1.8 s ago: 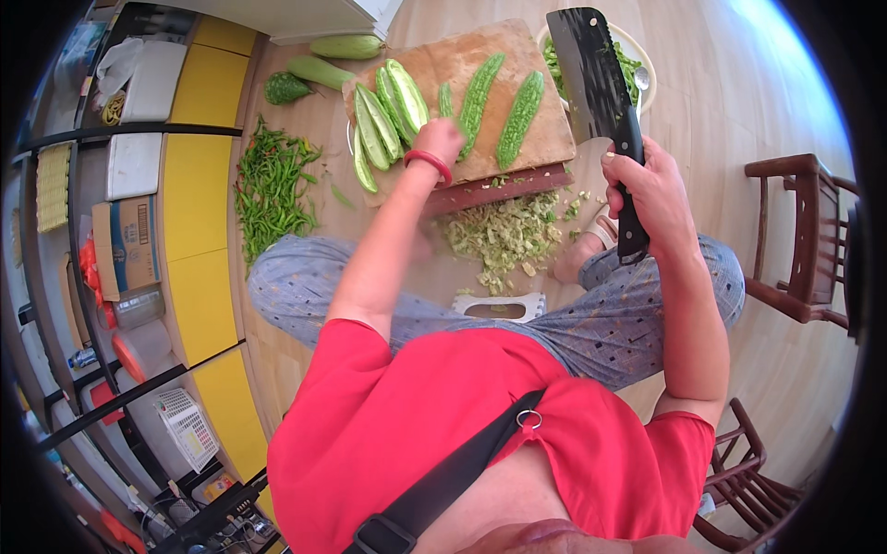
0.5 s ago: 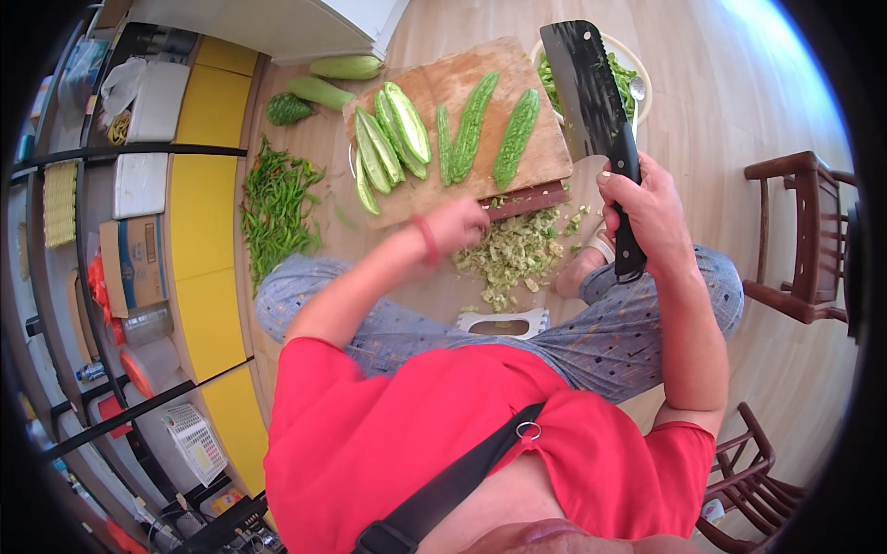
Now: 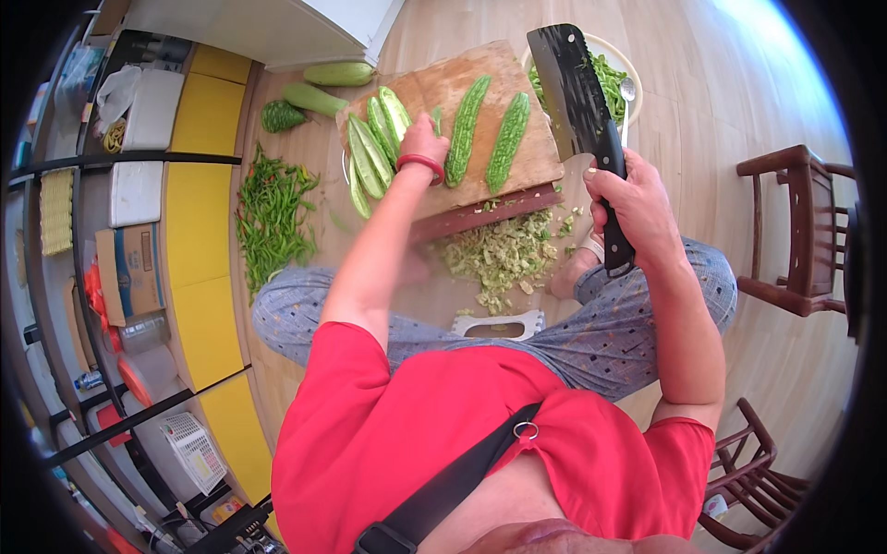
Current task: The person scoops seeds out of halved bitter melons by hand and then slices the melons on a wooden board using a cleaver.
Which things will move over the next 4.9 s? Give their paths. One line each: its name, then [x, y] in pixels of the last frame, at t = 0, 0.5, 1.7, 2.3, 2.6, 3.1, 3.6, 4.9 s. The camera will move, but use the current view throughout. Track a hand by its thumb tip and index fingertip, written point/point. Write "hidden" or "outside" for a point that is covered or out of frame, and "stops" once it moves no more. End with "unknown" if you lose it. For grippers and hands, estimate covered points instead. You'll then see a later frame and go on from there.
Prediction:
black-handled cleaver: [579, 108] [587, 108] [569, 136] [529, 134] [526, 132] [529, 129] [533, 126] [521, 148]
long bitter melon half: [466, 127] [466, 127] [503, 135] [500, 136] [499, 128] [499, 121] [500, 128] [503, 143]
shorter bitter melon half: [507, 141] [511, 134] [517, 121] hidden hidden hidden hidden hidden
left hand: [438, 135]/[426, 123] [510, 129]/[503, 115] [510, 139]/[498, 110] [508, 150]/[491, 117] [525, 167]/[501, 123] [525, 171]/[510, 133] [511, 155]/[492, 122] [516, 153]/[502, 118]
right hand: [589, 175]/[596, 177] [598, 174]/[599, 175] [575, 188]/[575, 187] [536, 189]/[544, 189] [537, 188]/[547, 188] [540, 178]/[549, 179] [546, 176]/[550, 177] [524, 195]/[542, 186]

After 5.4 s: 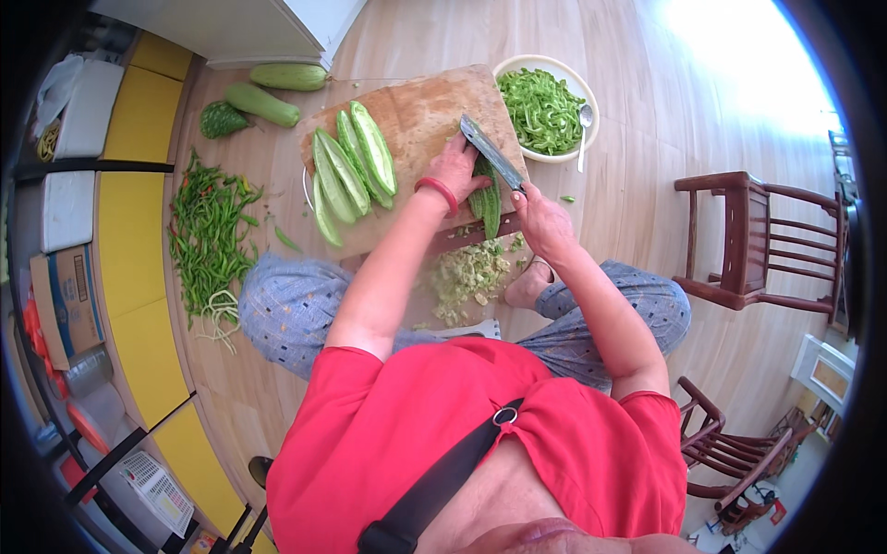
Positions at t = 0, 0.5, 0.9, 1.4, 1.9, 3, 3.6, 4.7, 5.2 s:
right hand: [518, 196]/[527, 196] [509, 180]/[522, 189] [511, 190]/[525, 198] [512, 194]/[528, 204] [509, 190]/[525, 201] [514, 193]/[530, 200] [511, 184]/[527, 191] [515, 195]/[532, 204] [511, 194]/[529, 200]

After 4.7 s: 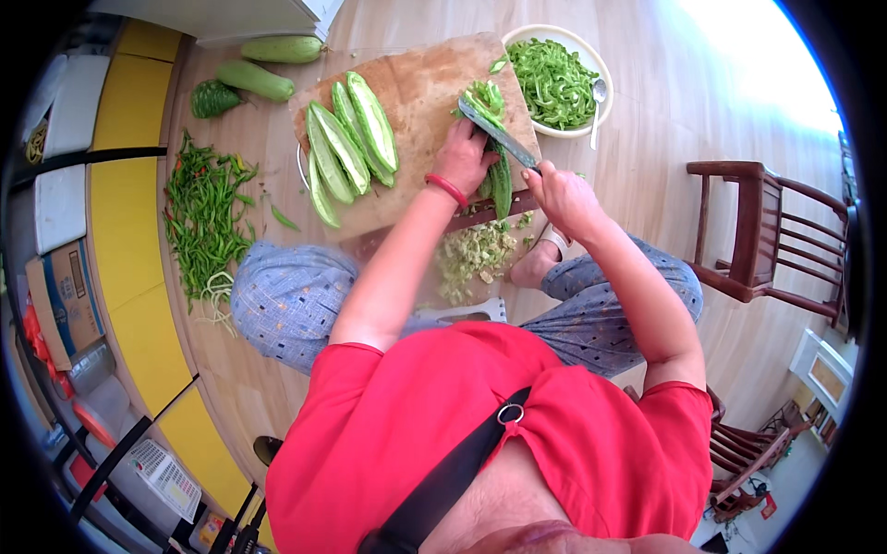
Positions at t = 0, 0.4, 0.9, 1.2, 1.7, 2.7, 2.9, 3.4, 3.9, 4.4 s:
black-handled cleaver: [499, 134] [495, 133] [493, 132] [487, 123] [484, 122] [479, 122] [481, 127] [482, 129] [486, 136] [481, 130]
right hand: [528, 172]/[546, 182] [523, 170]/[542, 178] [524, 170]/[542, 176] [513, 160]/[532, 163] [512, 159]/[527, 158] [511, 163]/[528, 162] [515, 165]/[532, 164] [515, 169]/[532, 170] [518, 171]/[535, 170] [519, 175]/[524, 163]

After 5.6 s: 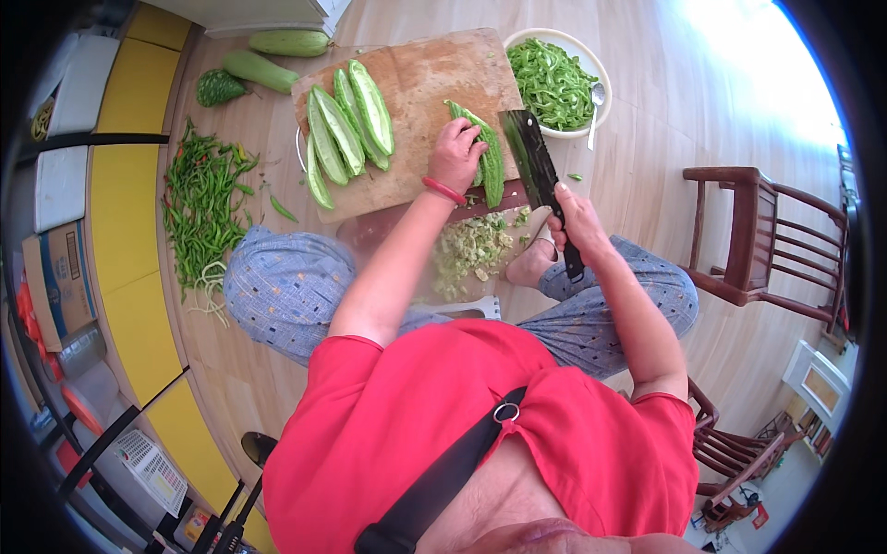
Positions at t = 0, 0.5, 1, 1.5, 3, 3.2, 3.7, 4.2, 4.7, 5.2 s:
black-handled cleaver: [531, 163] [510, 161] [505, 147] [487, 121] [470, 101] [473, 113] [471, 111] [469, 105] [469, 107] [470, 118]
long bitter melon half: [486, 152] [480, 140] [478, 120] [477, 146] [481, 152] [478, 151] [479, 153] [478, 152] [480, 155] [480, 162]
left hand: [484, 146]/[478, 130] [479, 128]/[475, 112] [484, 127]/[477, 104] [485, 130]/[477, 109] [482, 134]/[480, 120] [482, 132]/[478, 113] [483, 130]/[479, 115] [480, 133]/[478, 122] stops
right hand: [560, 185]/[552, 209] [524, 187]/[513, 210] [515, 173]/[501, 197] [512, 163]/[528, 170] [490, 137]/[509, 146] [499, 149]/[518, 160] [496, 145]/[514, 158] [491, 140]/[509, 150] [489, 146]/[508, 155] [493, 154]/[513, 163]

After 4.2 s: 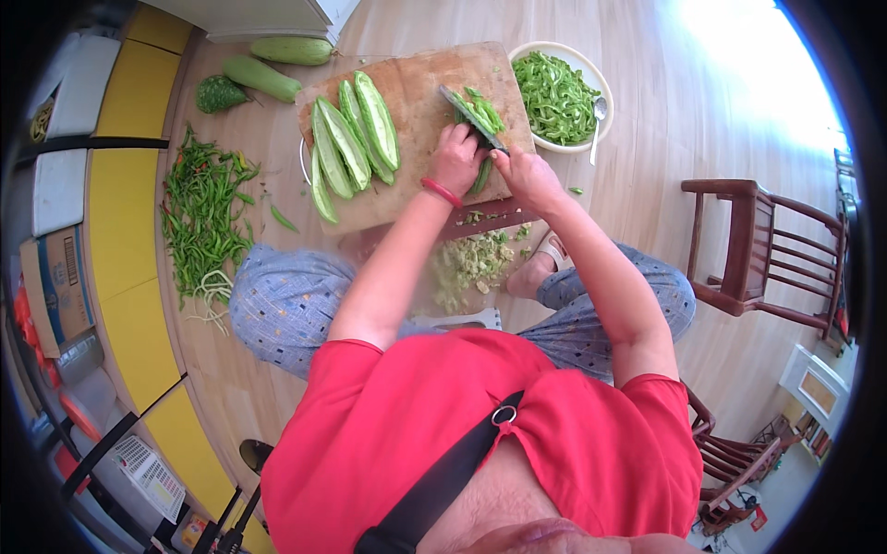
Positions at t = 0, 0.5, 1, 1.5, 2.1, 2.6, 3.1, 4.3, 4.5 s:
black-handled cleaver: [474, 120] [474, 122] [475, 133] [474, 133] [482, 144] stops
right hand: [495, 156]/[513, 166] [493, 162]/[511, 170] [498, 170]/[516, 178] [496, 170]/[514, 178] [506, 180]/[524, 189] [506, 183]/[523, 188] [508, 187]/[527, 198] [498, 174]/[516, 184] [501, 178]/[518, 189]

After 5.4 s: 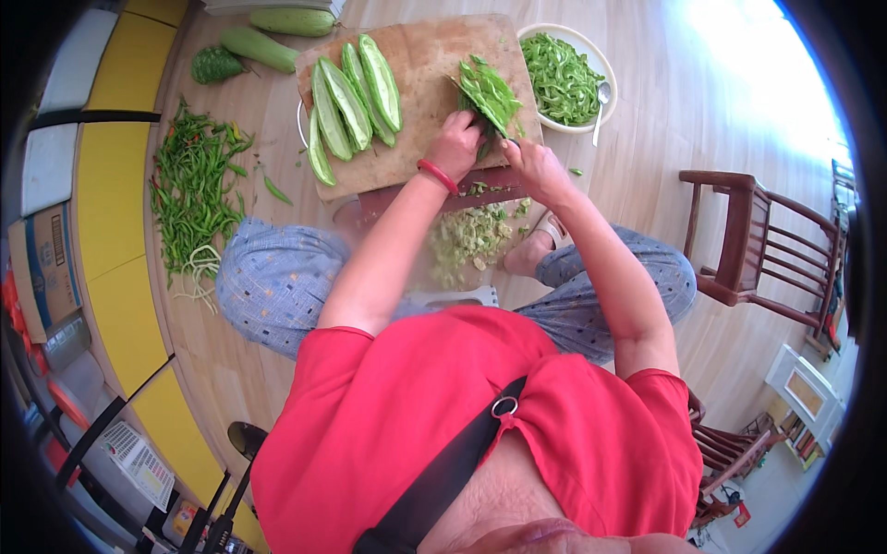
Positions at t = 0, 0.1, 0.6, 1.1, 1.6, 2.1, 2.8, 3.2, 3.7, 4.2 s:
black-handled cleaver: [480, 112] [486, 120] [481, 128] [481, 131] [473, 125] [481, 141] [471, 126] [471, 132] [479, 138] [483, 138]
left hand: [485, 138]/[485, 130] [481, 136]/[479, 129] [479, 137]/[479, 134] [478, 138]/[479, 136] [475, 150]/[476, 146] [475, 148]/[478, 144] [476, 148]/[477, 141] [474, 153]/[474, 147] [473, 145]/[477, 142] [471, 144]/[475, 141]
right hand: [503, 156]/[519, 161] [508, 155]/[521, 166] [509, 164]/[524, 173] [509, 165]/[519, 174] [498, 167]/[502, 164] [504, 176]/[520, 187] [495, 167]/[510, 178] [497, 168]/[509, 178] [504, 174]/[518, 186] [505, 173]/[514, 182]

